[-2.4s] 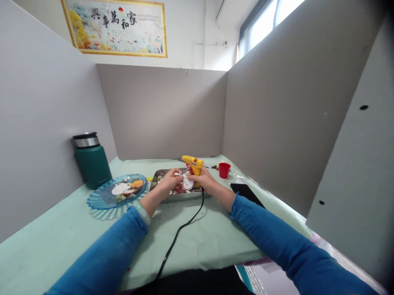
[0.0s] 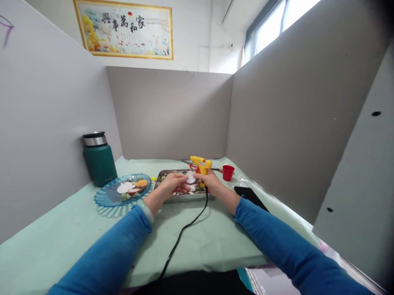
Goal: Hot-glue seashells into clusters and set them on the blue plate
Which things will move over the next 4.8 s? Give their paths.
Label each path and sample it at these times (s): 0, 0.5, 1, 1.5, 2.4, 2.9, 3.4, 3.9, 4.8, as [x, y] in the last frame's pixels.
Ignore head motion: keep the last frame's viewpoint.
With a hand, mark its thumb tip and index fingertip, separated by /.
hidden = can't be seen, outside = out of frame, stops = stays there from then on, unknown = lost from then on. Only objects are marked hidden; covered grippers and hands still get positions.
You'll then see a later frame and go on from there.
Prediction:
white and maroon-striped seashell cluster: [191, 177] [183, 173] [180, 172] stops
left hand: [191, 177]/[190, 180] [184, 175]/[183, 173] [183, 172]/[180, 171] stops
right hand: [192, 174]/[195, 170] [190, 173]/[192, 173] [189, 179]/[190, 178] [192, 182]/[193, 179] [194, 183]/[193, 178] [193, 183]/[192, 177] [193, 182]/[193, 178] [194, 182]/[192, 176] [190, 179]/[190, 178]

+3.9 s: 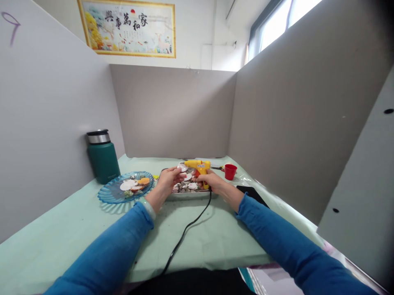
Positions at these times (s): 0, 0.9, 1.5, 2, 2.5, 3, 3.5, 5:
white and maroon-striped seashell cluster: [182, 168] [182, 167] [181, 166] [181, 166] [182, 168] [184, 167] [192, 173] [191, 175]
left hand: [183, 169]/[181, 169] [182, 168]/[181, 168] [182, 168]/[180, 168] [181, 169]/[180, 168] [183, 169]/[182, 169] [183, 169]/[183, 168] [192, 172]/[185, 172] [192, 171]/[188, 171]
right hand: [196, 181]/[194, 174] [192, 178]/[193, 176] [192, 176]/[195, 175] [192, 176]/[194, 175] [192, 177]/[192, 175] [193, 173]/[196, 172] stops

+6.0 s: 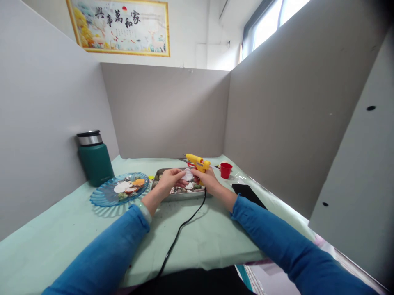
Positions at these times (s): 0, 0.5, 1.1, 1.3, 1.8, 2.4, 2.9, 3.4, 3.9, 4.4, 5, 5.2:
yellow hot glue gun: [199, 162] [199, 163] [199, 163] [199, 163] [199, 163] [198, 162] [193, 168] stops
white and maroon-striped seashell cluster: [188, 175] [187, 175] [187, 174] [187, 174] [186, 174] [182, 174] [177, 171] stops
left hand: [189, 172]/[186, 175] [189, 170]/[183, 176] [188, 169]/[187, 173] [187, 169]/[186, 173] [186, 168]/[186, 173] [181, 168]/[180, 171] [175, 167]/[176, 169] stops
right hand: [191, 170]/[193, 171] [190, 170]/[192, 171] [191, 170]/[192, 172] [191, 170]/[192, 172] [192, 170]/[192, 174] [190, 168]/[192, 172] [188, 177]/[192, 180] stops

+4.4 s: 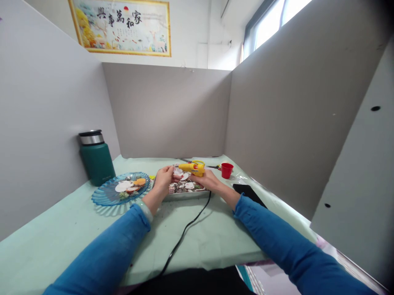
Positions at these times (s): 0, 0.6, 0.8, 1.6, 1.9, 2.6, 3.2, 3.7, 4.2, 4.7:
white and maroon-striped seashell cluster: [178, 173] [178, 172] [178, 172] [179, 171] [179, 172] [186, 173] stops
left hand: [176, 166]/[177, 169] [177, 165]/[176, 168] [177, 165]/[176, 169] [177, 166]/[176, 170] [178, 166]/[177, 170] [186, 168]/[185, 172] [188, 172]/[186, 172] [187, 168]/[186, 172] [185, 168]/[184, 173] [184, 171]/[185, 172]

